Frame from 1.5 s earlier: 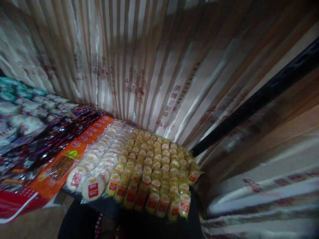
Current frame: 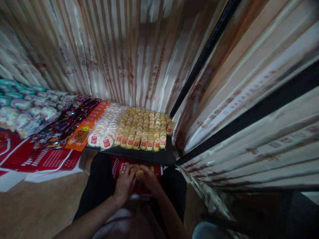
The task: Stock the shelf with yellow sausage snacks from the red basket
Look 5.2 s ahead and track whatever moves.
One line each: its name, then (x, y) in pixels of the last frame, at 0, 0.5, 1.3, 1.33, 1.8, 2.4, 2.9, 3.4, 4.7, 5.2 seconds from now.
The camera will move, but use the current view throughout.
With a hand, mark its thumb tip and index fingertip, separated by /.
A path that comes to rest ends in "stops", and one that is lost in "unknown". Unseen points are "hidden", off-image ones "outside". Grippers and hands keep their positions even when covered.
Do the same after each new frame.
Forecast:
yellow sausage snack with red label: (139, 173) (144, 164) (157, 147) (158, 145) (170, 128) (171, 130) (173, 130) (172, 130) hidden hidden
left hand: (134, 176)/(138, 169) (141, 168)/(141, 162) (157, 148)/(155, 146) (158, 147)/(156, 145) (169, 129)/(168, 127) (171, 130)/(171, 128) (175, 131)/(173, 129) (173, 132)/(171, 129) (173, 131)/(174, 130) (176, 130)/(177, 129)
right hand: (138, 173)/(137, 168) (144, 168)/(145, 160) (164, 153)/(163, 146) (165, 152)/(164, 145) (166, 146)/(168, 141) (167, 147)/(167, 142) (169, 146)/(170, 142) (169, 139)/(171, 135) (167, 139)/(168, 137) (168, 140)/(167, 138)

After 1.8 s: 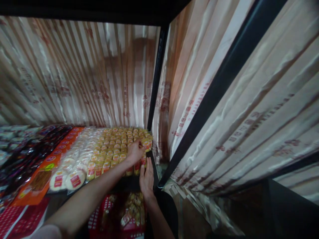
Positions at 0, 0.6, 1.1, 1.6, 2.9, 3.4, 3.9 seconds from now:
left hand: (144, 147)/(143, 144) (148, 146)/(148, 143) (152, 146)/(150, 144) (151, 147)/(149, 145) (152, 145)/(153, 144) (154, 144)/(155, 142) (154, 140)/(152, 143)
right hand: (144, 166)/(147, 158) (146, 166)/(147, 160) (148, 165)/(150, 158) (148, 156)/(151, 150) (146, 157)/(148, 152) stops

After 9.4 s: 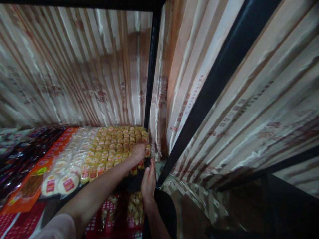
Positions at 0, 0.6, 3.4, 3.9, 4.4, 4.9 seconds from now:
yellow sausage snack with red label: hidden hidden hidden hidden (110, 204) (118, 205)
right hand: (148, 169)/(151, 160) (146, 161)/(148, 154) unknown

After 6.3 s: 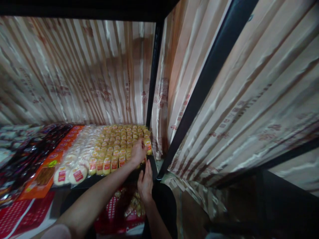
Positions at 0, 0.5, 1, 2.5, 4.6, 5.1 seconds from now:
yellow sausage snack with red label: (148, 145) (152, 149) (149, 151) stops
left hand: (146, 146)/(145, 140) (151, 150)/(150, 146) (148, 151)/(147, 148) (121, 204)/(127, 203) unknown
right hand: (143, 171)/(146, 161) (147, 172)/(149, 162) (147, 168)/(151, 156) (127, 201)/(123, 199) unknown

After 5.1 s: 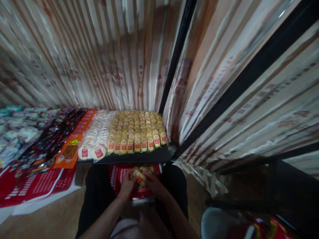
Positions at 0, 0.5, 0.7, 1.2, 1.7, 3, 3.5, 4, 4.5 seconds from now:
yellow sausage snack with red label: (140, 176) (150, 158) (155, 147) (166, 141) (166, 142) (163, 137) stops
left hand: (137, 176)/(135, 172) (148, 156)/(147, 151) (154, 148)/(154, 142) (166, 143)/(168, 139) (164, 142)/(166, 134) (162, 148)/(166, 145) (164, 144)/(167, 145) (163, 143)/(166, 144) (161, 142)/(165, 144)
right hand: (143, 178)/(138, 175) (155, 166)/(155, 156) (156, 164)/(159, 151) (159, 157)/(166, 148) (158, 156)/(164, 146) (160, 152)/(163, 143) (164, 146)/(168, 139) (162, 146)/(164, 139) (164, 141)/(165, 135)

